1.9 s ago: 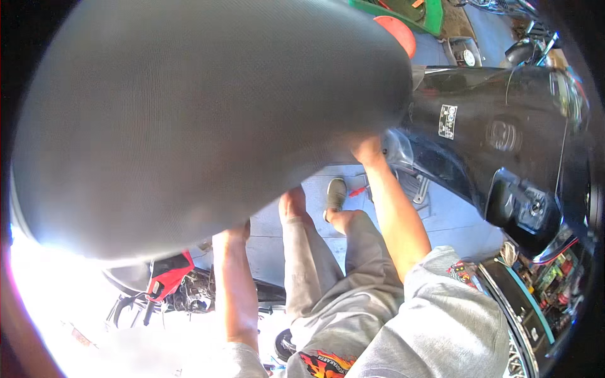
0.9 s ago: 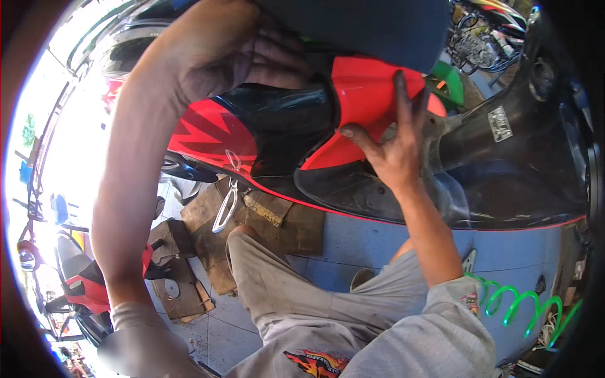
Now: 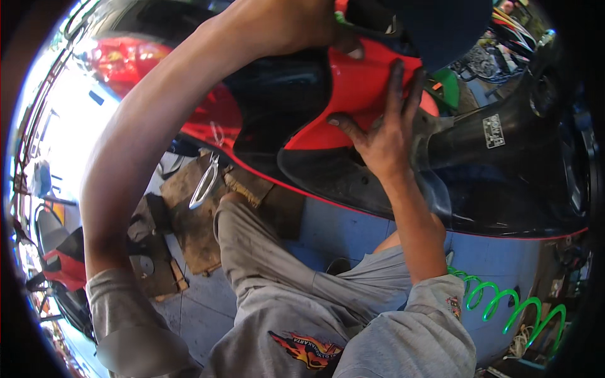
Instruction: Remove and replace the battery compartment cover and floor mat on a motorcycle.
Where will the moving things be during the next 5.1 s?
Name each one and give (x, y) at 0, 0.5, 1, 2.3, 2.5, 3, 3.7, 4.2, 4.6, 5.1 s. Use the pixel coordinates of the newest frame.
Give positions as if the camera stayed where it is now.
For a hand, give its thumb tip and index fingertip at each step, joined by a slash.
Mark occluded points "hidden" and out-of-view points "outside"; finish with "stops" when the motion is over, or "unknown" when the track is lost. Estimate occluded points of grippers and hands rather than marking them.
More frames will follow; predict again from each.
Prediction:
red plastic cover panel: (364, 94) (364, 92) (361, 91) (352, 103) (356, 104) (364, 86) (362, 84) (371, 89) (370, 88) (371, 84)
left hand: (349, 35)/outside (336, 36)/outside (333, 37)/outside (347, 50)/outside (379, 43)/outside (335, 35)/outside (335, 37)/outside (339, 40)/outside (356, 32)/outside (356, 28)/outside
right hand: (327, 127)/(398, 65) (315, 135)/(403, 76) (334, 111)/(388, 72) (418, 100)/(408, 77) (408, 106)/(399, 93) (304, 129)/(398, 95) (327, 120)/(400, 64) (469, 93)/(456, 74) (449, 74)/(459, 73) (316, 128)/(411, 92)

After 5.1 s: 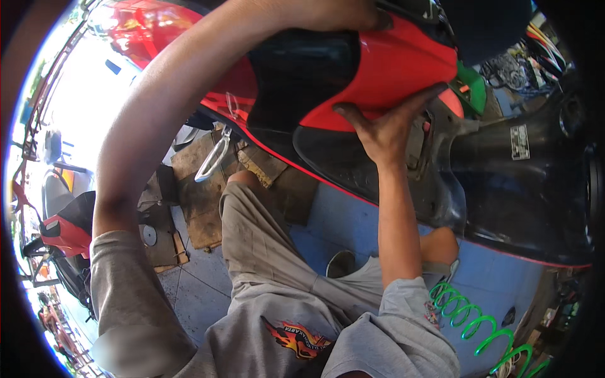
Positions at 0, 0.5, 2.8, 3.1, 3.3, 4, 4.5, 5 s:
black hinged scooter seat: (487, 24) outside (533, 35) stops
red plastic cover panel: (397, 71) (382, 83) (376, 99) (381, 90) (411, 77) (422, 74) (420, 17) (403, 48)
left hand: (383, 7)/outside (513, 21)/outside (411, 72)/(404, 7) (385, 84)/(387, 25) (390, 78)/(392, 27) (398, 52)/(385, 27) outside/(387, 3) outside/(379, 13)

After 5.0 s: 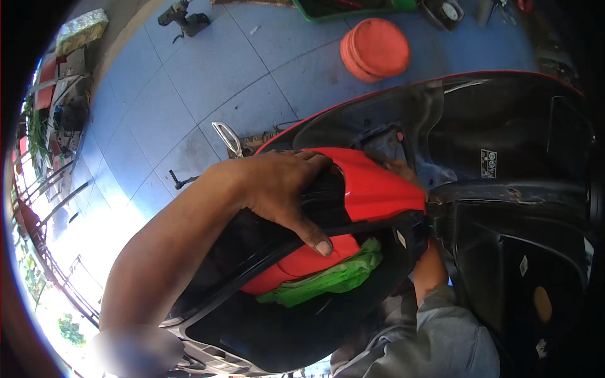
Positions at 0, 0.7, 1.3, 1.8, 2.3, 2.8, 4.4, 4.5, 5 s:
left hand: (317, 251)/(328, 165) (324, 161)/(327, 159) (331, 165)/(329, 163) (340, 175)/(329, 165) (361, 222)/(323, 187) (352, 216)/(321, 175) (362, 212)/(318, 182) (361, 212)/(318, 182) (356, 218)/(330, 178)
right hand: (383, 169)/(369, 159) (384, 172)/(369, 158) (382, 169)/(371, 161) (407, 182)/(372, 160) (429, 193)/(379, 167) (425, 186)/(373, 165) (421, 184)/(385, 167) stops

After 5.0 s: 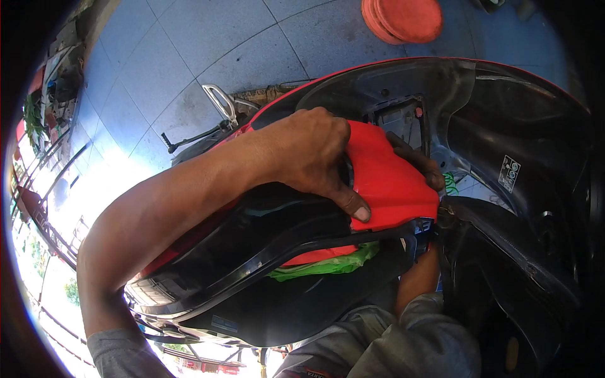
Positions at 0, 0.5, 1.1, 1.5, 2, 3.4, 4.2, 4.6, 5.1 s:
red plastic cover panel: (389, 181) (390, 185) (386, 183) (382, 168) (408, 137) (388, 256) (388, 245) (391, 250) (390, 249)
left hand: (358, 224)/(334, 164) (353, 227)/(315, 166) (332, 132)/(312, 123) (271, 197)/(248, 152) (277, 338)/(246, 328) (373, 284)/(354, 296) (370, 259)/(352, 273) (370, 261)/(359, 275) (368, 260)/(361, 272)
right hand: (434, 182)/(395, 150) (427, 191)/(397, 173) (441, 182)/(416, 167) (437, 189)/(415, 177) (441, 177)/(423, 167) (372, 244)/(431, 220) (371, 240)/(429, 217) (488, 137)/(491, 123) (466, 163)/(464, 151)

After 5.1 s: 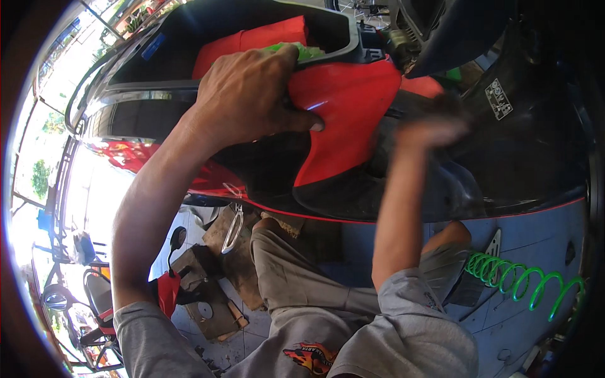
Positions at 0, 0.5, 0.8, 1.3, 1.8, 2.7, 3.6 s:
red plastic cover panel: (342, 113) (335, 124) (334, 115) (334, 131) (333, 131) (342, 120) (348, 112)
left hand: (302, 122)/(291, 59) (311, 96)/(283, 68) (307, 106)/(279, 65) (305, 124)/(283, 67) (314, 122)/(310, 72) (311, 124)/(295, 63) (323, 116)/(295, 73)
right hand: (444, 100)/(432, 81) (343, 81)/(384, 60) (346, 93)/(385, 67) (377, 124)/(386, 93) (412, 88)/(401, 77) (394, 79)/(380, 60) (479, 97)/(461, 75)

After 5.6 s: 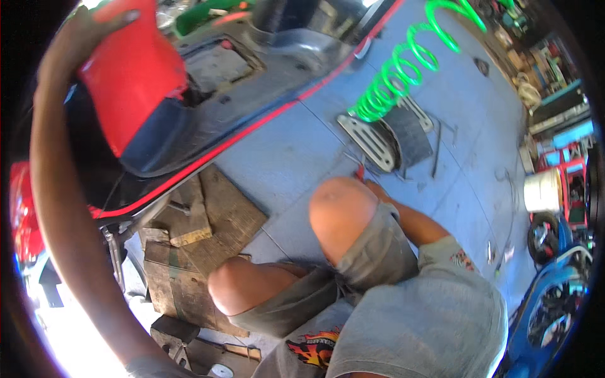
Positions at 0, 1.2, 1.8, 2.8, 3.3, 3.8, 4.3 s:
red plastic cover panel: (132, 76) (145, 65) (152, 39) outside outside hidden hidden
red-handled screwdriver: (360, 173) (324, 105) (277, 92) hidden hidden hidden hidden
left hand: (130, 19)/(98, 12) (144, 13)/(95, 30) (154, 20)/(107, 16) unknown
right hand: (355, 197)/(355, 188) (307, 115)/(307, 109) (250, 115)/(239, 87) (29, 156)/(59, 94) (41, 136)/(79, 76) unknown

